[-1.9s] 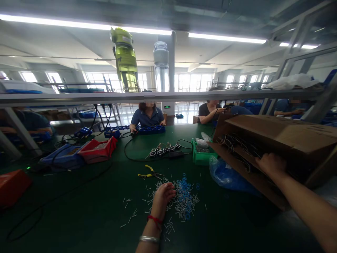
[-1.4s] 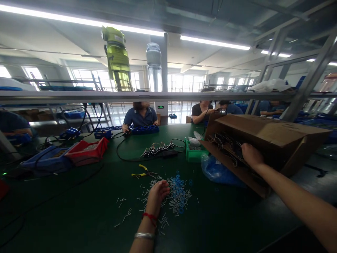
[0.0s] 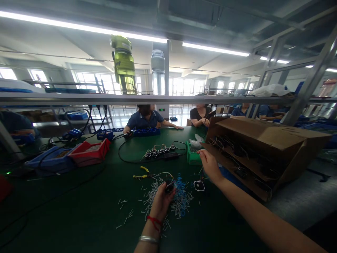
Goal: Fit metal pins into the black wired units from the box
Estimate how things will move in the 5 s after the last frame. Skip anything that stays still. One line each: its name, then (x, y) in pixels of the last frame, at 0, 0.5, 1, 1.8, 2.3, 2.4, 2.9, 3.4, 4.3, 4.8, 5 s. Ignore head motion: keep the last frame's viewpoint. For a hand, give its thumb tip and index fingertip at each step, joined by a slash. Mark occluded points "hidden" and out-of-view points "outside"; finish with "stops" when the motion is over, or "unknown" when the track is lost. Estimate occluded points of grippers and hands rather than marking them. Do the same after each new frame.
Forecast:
black wired unit: (170, 188) (164, 190) (167, 189) (162, 184) (167, 189) (168, 189) (169, 186) (170, 185) (169, 187) (174, 183) (176, 187)
black wired unit: (199, 186) (204, 189) (210, 192) stops
small blue ring: hidden hidden hidden hidden hidden (182, 186) (170, 185) hidden hidden (174, 181) hidden
left hand: (167, 184)/(168, 183) (163, 183)/(164, 182) (168, 187)/(164, 177) (160, 182)/(161, 181) (168, 185)/(166, 183) (169, 186)/(166, 183) (172, 190)/(169, 182) (173, 188)/(170, 181) (171, 187)/(169, 182) (171, 187)/(172, 178) (178, 193)/(176, 180)
right hand: (201, 154)/(197, 154) (196, 167)/(192, 164) (174, 189)/(171, 184) (172, 195)/(168, 189) (181, 187)/(180, 188) (181, 185)/(180, 186) (176, 188)/(174, 187) (177, 188)/(174, 181) (173, 194)/(171, 181) (178, 185)/(176, 178) (180, 181)/(177, 182)

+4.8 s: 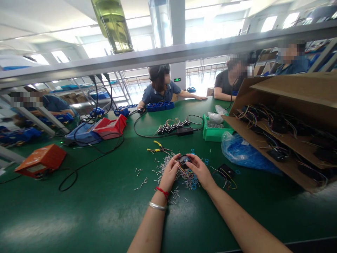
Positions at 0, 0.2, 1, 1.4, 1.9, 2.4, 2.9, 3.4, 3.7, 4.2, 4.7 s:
black wired unit: (184, 161) (186, 165) (171, 156) (150, 155) (148, 156) (165, 156) (171, 157) (177, 160) (178, 161) (179, 162) (171, 157)
left hand: (180, 165)/(182, 156) (187, 171)/(187, 158) (170, 159)/(172, 156) (146, 157)/(149, 154) (145, 157)/(148, 153) (162, 158)/(165, 153) (168, 157)/(172, 155) (173, 159)/(179, 158) (174, 160)/(180, 159) (175, 161)/(180, 159) (167, 157)/(172, 155)
right hand: (188, 163)/(187, 156) (190, 160)/(187, 159) (196, 169)/(195, 168) (163, 211)/(159, 192) (168, 183)/(168, 179) (183, 172)/(181, 173) (185, 164)/(183, 164) (189, 160)/(186, 159) (190, 159)/(187, 159) (188, 161)/(186, 162) (182, 174)/(182, 174)

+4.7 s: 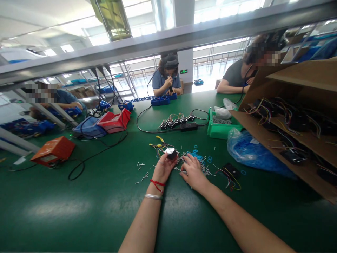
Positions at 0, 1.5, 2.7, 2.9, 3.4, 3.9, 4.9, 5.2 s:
black wired unit: (171, 153) (178, 156) (173, 154) (170, 154) (170, 155) (176, 163) (167, 157) (170, 158)
left hand: (167, 154)/(172, 152) (178, 159)/(175, 154) (173, 156)/(171, 153) (169, 154)/(170, 152) (166, 154)/(173, 153) (173, 157)/(181, 160) (163, 153)/(173, 152) (166, 153)/(175, 156)
right hand: (182, 172)/(183, 171) (185, 162)/(184, 163) (184, 165)/(178, 159) (182, 169)/(178, 163) (182, 167)/(182, 169) (187, 160)/(184, 159) (182, 171)/(181, 170) (183, 165)/(182, 167)

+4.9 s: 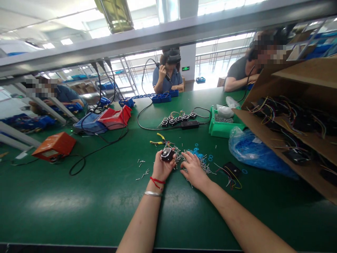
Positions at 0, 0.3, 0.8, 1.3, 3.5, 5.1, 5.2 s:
black wired unit: (167, 154) (171, 155) (174, 161) (175, 167) hidden (158, 121) (158, 121)
black wired unit: (232, 170) (232, 170) (232, 170) (232, 170) (232, 170) (194, 149) (177, 150)
left hand: (164, 151)/(174, 149) (167, 151)/(176, 153) (171, 152)/(182, 161) (174, 155)/(187, 168) unknown
right hand: (182, 169)/(182, 168) (184, 163)/(183, 164) (186, 160)/(181, 157) (186, 161)/(185, 160) (184, 162)/(180, 159) unknown

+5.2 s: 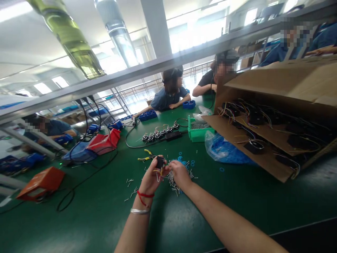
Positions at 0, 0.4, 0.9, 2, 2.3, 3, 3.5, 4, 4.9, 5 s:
black wired unit: (160, 162) (160, 166) (164, 169) (164, 170) (164, 171) (166, 172) (169, 171) (171, 172) (159, 166) (161, 166)
small blue ring: hidden (177, 164) (159, 168) (159, 168) (159, 169) (161, 169) (163, 168) hidden hidden hidden
left hand: (158, 161)/(163, 157) (152, 166)/(154, 161) (161, 170)/(159, 161) (161, 169)/(161, 162) (161, 169)/(161, 163) (162, 170)/(163, 163) (159, 168)/(164, 164) (170, 176)/(169, 163) (152, 166)/(157, 163) (154, 166)/(159, 164)
right hand: (172, 166)/(167, 167) (177, 167)/(178, 167) (172, 165)/(172, 166) (164, 172)/(159, 163) (162, 176)/(158, 164) (161, 180)/(158, 164) (159, 177)/(159, 163) (166, 165)/(166, 169) (168, 173)/(167, 175) (168, 168)/(168, 170)

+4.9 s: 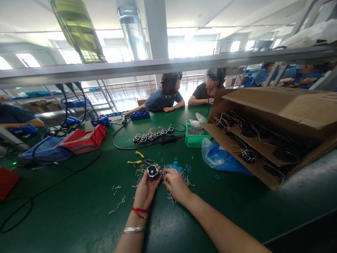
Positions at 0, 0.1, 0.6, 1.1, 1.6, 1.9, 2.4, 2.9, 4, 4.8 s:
black wired unit: (153, 171) (154, 172) (156, 175) (158, 175) (153, 174) (153, 174) (156, 175) (155, 174) (157, 175) (159, 175)
right hand: (165, 180)/(165, 182) (167, 174)/(166, 176) (166, 174)/(163, 175) (167, 175)/(165, 175) (166, 183)/(166, 183) (167, 176)/(166, 177) (169, 172)/(164, 172) (169, 172)/(165, 169) (169, 172)/(165, 170) (166, 175)/(164, 175)

